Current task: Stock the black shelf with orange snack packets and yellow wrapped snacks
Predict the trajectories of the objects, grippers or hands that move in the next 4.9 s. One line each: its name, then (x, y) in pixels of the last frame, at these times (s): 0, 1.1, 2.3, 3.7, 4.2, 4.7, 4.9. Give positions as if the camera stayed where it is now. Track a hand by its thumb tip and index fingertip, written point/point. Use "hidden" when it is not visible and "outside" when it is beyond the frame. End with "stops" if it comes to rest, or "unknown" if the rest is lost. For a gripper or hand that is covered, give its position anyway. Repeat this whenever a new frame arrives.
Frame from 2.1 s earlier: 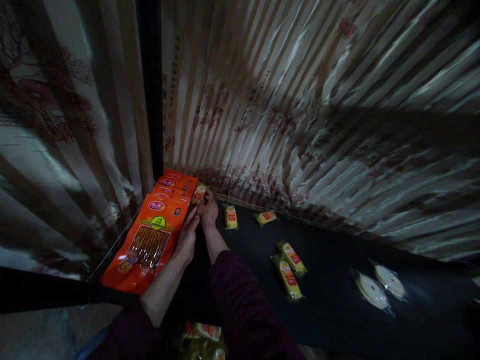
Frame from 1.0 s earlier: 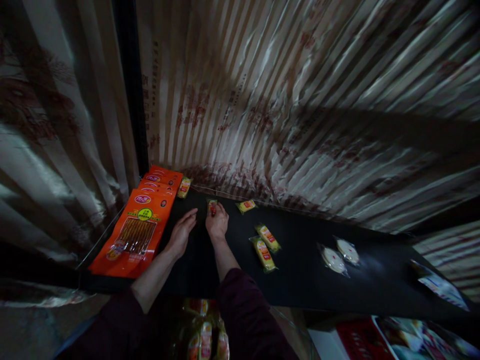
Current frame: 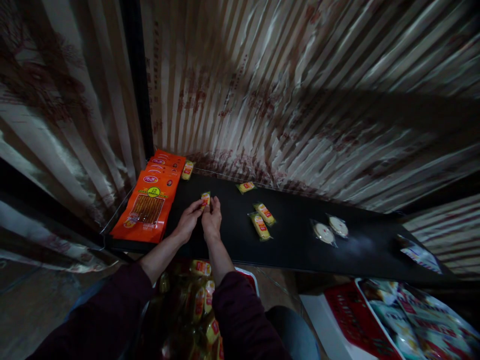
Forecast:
yellow wrapped snack: (205, 200) (201, 202) (201, 193) (196, 190) (193, 188) (191, 183) (190, 178)
left hand: (203, 210)/(206, 201) (196, 206)/(198, 201) (199, 207)/(203, 203) (197, 205)/(194, 195) (193, 202)/(194, 192) (190, 195)/(190, 186) (189, 192)/(190, 184)
right hand: (207, 206)/(214, 196) (207, 212)/(205, 202) (198, 204)/(199, 197) (203, 197)/(199, 196) (198, 194)/(195, 194) (194, 190)/(194, 186) (193, 186)/(193, 183)

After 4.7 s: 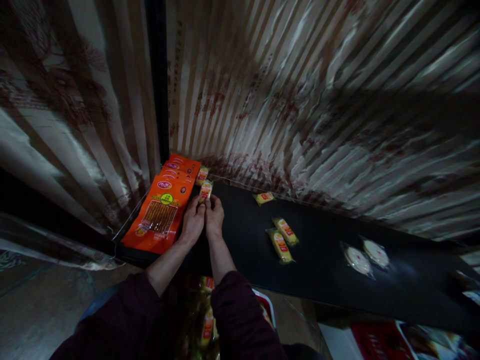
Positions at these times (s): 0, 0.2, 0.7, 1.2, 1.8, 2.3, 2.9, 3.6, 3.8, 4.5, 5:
yellow wrapped snack: (205, 192) (204, 186) (203, 184) (201, 183) (200, 182) (200, 182) (197, 186) stops
left hand: (204, 205)/(204, 196) (203, 203)/(205, 194) (205, 201)/(209, 193) (203, 200)/(207, 191) (201, 197)/(204, 189) (201, 197)/(203, 189) (203, 200)/(207, 194) (207, 230)/(213, 224) (206, 249)/(213, 242) (199, 331)/(209, 313) outside/(210, 325)
right hand: (208, 199)/(208, 195) (207, 195)/(207, 191) (207, 192)/(207, 191) (205, 192)/(205, 192) (203, 191)/(203, 191) (203, 191)/(203, 189) (206, 198)/(206, 194) (210, 229)/(204, 221) (209, 246)/(202, 236) (215, 326)/(206, 310) (219, 345)/(214, 318)

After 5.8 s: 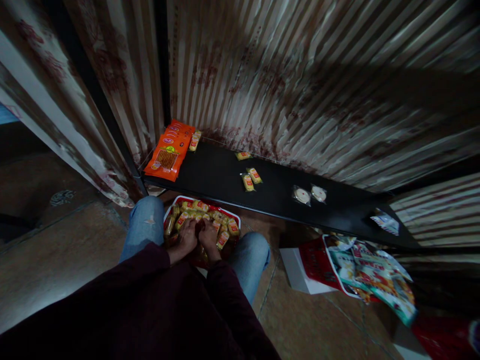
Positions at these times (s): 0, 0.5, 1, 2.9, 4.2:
yellow wrapped snack: (198, 219) (199, 217) (199, 215) (205, 217) (205, 206)
left hand: (191, 232)/(198, 221) (193, 226)/(197, 215) (198, 218)/(199, 208) unknown
right hand: (204, 229)/(202, 219) (203, 228)/(201, 218) (208, 221)/(206, 212) (215, 218)/(213, 211) (205, 214)/(205, 209)

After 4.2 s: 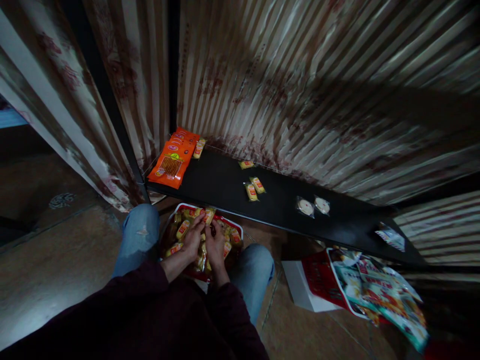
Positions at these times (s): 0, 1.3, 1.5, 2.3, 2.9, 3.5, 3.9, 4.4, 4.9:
yellow wrapped snack: (209, 216) (205, 182) (204, 176) (201, 158) (198, 156) stops
left hand: (203, 224)/(206, 215) (197, 193)/(201, 183) (196, 186)/(200, 178) (198, 166)/(200, 162) (197, 161)/(200, 158) stops
right hand: (208, 224)/(208, 219) (203, 190)/(205, 185) (202, 183)/(205, 179) (201, 165)/(203, 162) (199, 162)/(200, 159) stops

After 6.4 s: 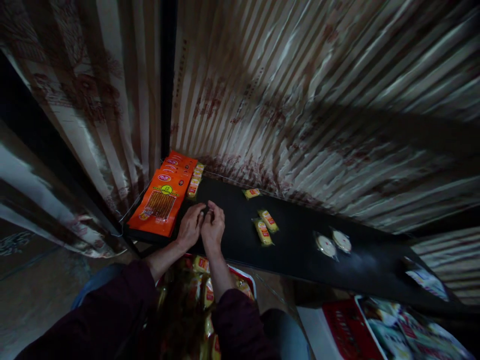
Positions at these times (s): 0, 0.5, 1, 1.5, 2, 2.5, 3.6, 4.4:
yellow wrapped snack: hidden hidden hidden hidden (194, 277) (205, 277) (214, 286) (213, 288)
left hand: (201, 215)/(207, 208) (201, 273)/(212, 268) (183, 297)/(195, 274) (188, 299)/(193, 276) (194, 283)/(193, 272) (199, 285)/(198, 278) (203, 297)/(204, 292) (210, 301)/(211, 298)
right hand: (211, 214)/(207, 204) (209, 277)/(204, 262) (201, 288)/(200, 268) (202, 297)/(199, 276) (204, 295)/(198, 280) (214, 293)/(213, 275) (219, 306)/(220, 284) (215, 313)/(215, 293)

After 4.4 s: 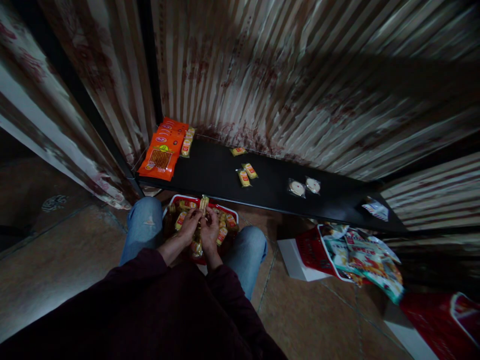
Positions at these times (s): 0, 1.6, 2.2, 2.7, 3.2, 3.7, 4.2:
yellow wrapped snack: (203, 205) (204, 209) (203, 211) (204, 206) (197, 195) (194, 183) (189, 172)
left hand: (201, 212)/(203, 212) (200, 214)/(201, 214) (202, 215)/(198, 214) (199, 215)/(198, 210) (193, 205)/(194, 201) (190, 194)/(190, 189) (183, 184)/(187, 176)
right hand: (204, 215)/(205, 208) (205, 214)/(206, 212) (208, 217)/(207, 214) (201, 213)/(204, 210) (198, 203)/(198, 198) (196, 191)/(197, 186) (191, 178)/(193, 174)

